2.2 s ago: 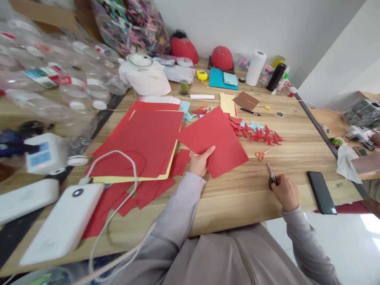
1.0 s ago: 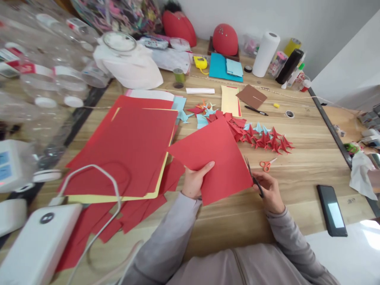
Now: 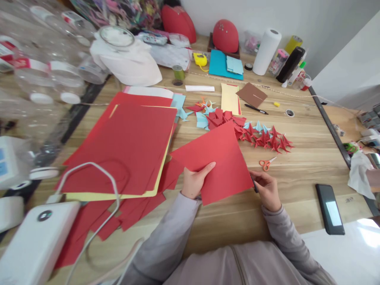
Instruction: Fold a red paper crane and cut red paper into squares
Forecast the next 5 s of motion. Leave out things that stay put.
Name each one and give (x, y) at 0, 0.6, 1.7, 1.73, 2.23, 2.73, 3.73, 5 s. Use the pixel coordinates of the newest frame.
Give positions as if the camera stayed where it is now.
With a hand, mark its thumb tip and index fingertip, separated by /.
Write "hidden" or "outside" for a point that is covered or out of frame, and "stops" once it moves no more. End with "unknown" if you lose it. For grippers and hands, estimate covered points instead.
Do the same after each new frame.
black-handled scissors: (254, 184) (253, 179) (254, 173) (254, 173) (254, 171) (272, 168) (277, 170) (277, 170)
red paper square: (217, 162) (223, 167) (226, 171) (226, 171) (226, 172) (224, 165) (243, 184) (237, 170)
red paper square: hidden hidden hidden hidden hidden hidden (171, 173) (156, 176)
left hand: (215, 162)/(205, 151) (220, 166)/(214, 157) (223, 170)/(218, 160) (223, 170)/(218, 160) (224, 171)/(219, 161) (219, 168)/(216, 161) (166, 176)/(159, 164) (226, 179)/(220, 174)
right hand: (250, 181)/(249, 172) (250, 179)/(250, 171) (250, 178)/(250, 170) (250, 178)/(250, 170) (252, 174)/(253, 168) (274, 173)/(274, 167) (258, 181)/(258, 183) (250, 171)/(251, 175)

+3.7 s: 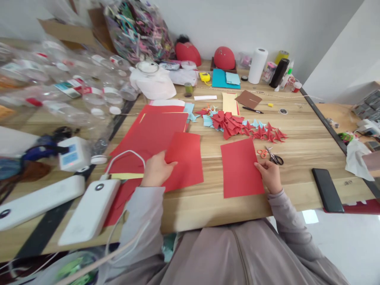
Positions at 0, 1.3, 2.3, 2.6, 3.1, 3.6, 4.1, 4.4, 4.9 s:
red paper square: (242, 168) (237, 156) (237, 158) (237, 160) stops
red paper square: (184, 161) (174, 161) stops
left hand: (180, 162)/(175, 154) (227, 162)/(223, 161) (236, 170)/(234, 158) (236, 171)/(233, 159) (236, 170)/(230, 158) stops
right hand: (254, 163)/(256, 167) (248, 156)/(250, 161) (248, 157)/(251, 155) (248, 158)/(251, 156) (248, 158)/(251, 155) (248, 158)/(251, 155) (247, 158)/(248, 153) stops

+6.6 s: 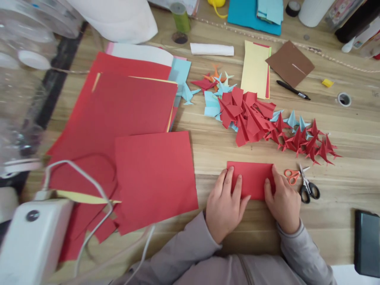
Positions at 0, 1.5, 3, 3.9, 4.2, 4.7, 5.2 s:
left hand: (246, 195)/(241, 177) (241, 184)/(241, 174) (260, 201)/(272, 191) (263, 210)/(275, 195) (261, 218)/(273, 197) (246, 235)/(250, 202) (236, 168)/(228, 149)
right hand: (269, 180)/(273, 166) (261, 185)/(274, 165) (275, 174)/(272, 164) (274, 173)/(272, 165) (275, 174)/(273, 165) (274, 175)/(273, 165) (271, 177)/(273, 163)

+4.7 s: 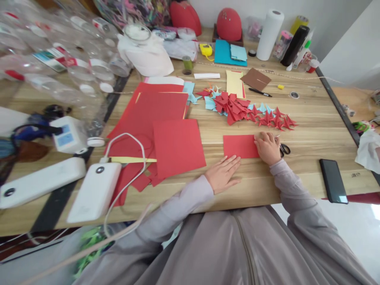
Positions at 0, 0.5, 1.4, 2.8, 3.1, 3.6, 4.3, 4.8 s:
red paper square: (241, 146) (240, 147) (240, 147) (234, 152) (234, 153) (241, 146) (240, 150) (240, 150)
left hand: (241, 182)/(241, 163) (228, 141)/(221, 128) (226, 139)/(226, 138) (231, 137)/(230, 144) (231, 138)/(231, 144) (231, 133)/(226, 141) (227, 128)/(225, 139) (228, 130)/(225, 141)
right hand: (255, 142)/(255, 138) (254, 144)/(254, 136) (253, 145)/(253, 134) (230, 134)/(229, 138) (229, 135)/(229, 139) (245, 128)/(244, 130) (250, 131)/(250, 134) (251, 131)/(250, 134)

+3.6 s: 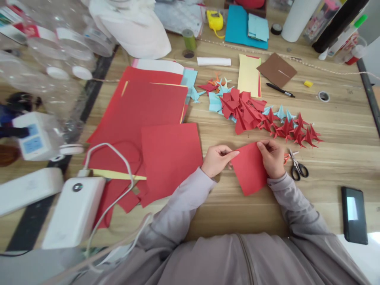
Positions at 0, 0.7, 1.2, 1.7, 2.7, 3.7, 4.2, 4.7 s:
red paper square: (251, 168) (250, 171) (249, 171) (250, 170) (251, 169) (247, 173) (244, 144) (242, 151)
left hand: (241, 152)/(234, 158) (236, 146)/(233, 156) (238, 149)/(232, 158) (243, 152)/(233, 161) (246, 158)/(233, 163) (242, 158)/(237, 156) (228, 151)/(219, 144) (232, 151)/(230, 141)
right hand: (258, 143)/(257, 145) (265, 149)/(263, 150) (266, 150)/(264, 151) (269, 148)/(266, 149) (271, 149)/(270, 149) (267, 153)/(265, 150) (260, 157)/(261, 153) (263, 154)/(264, 151)

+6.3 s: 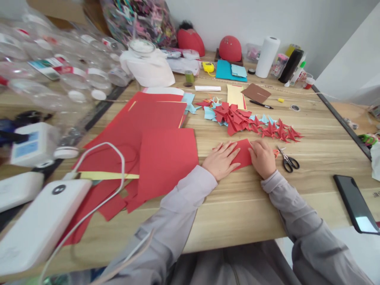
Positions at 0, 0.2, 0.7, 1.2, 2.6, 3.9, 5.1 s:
left hand: (239, 164)/(240, 150) (239, 164)/(240, 149) (241, 165)/(240, 149) (238, 161)/(240, 148) (242, 165)/(248, 162) (236, 170)/(237, 166) (240, 164)/(238, 163)
right hand: (249, 149)/(248, 143) (240, 156)/(241, 143) (240, 160)/(242, 144) (244, 172)/(243, 160) (254, 162)/(253, 167) (242, 165)/(242, 167) (253, 158)/(252, 157)

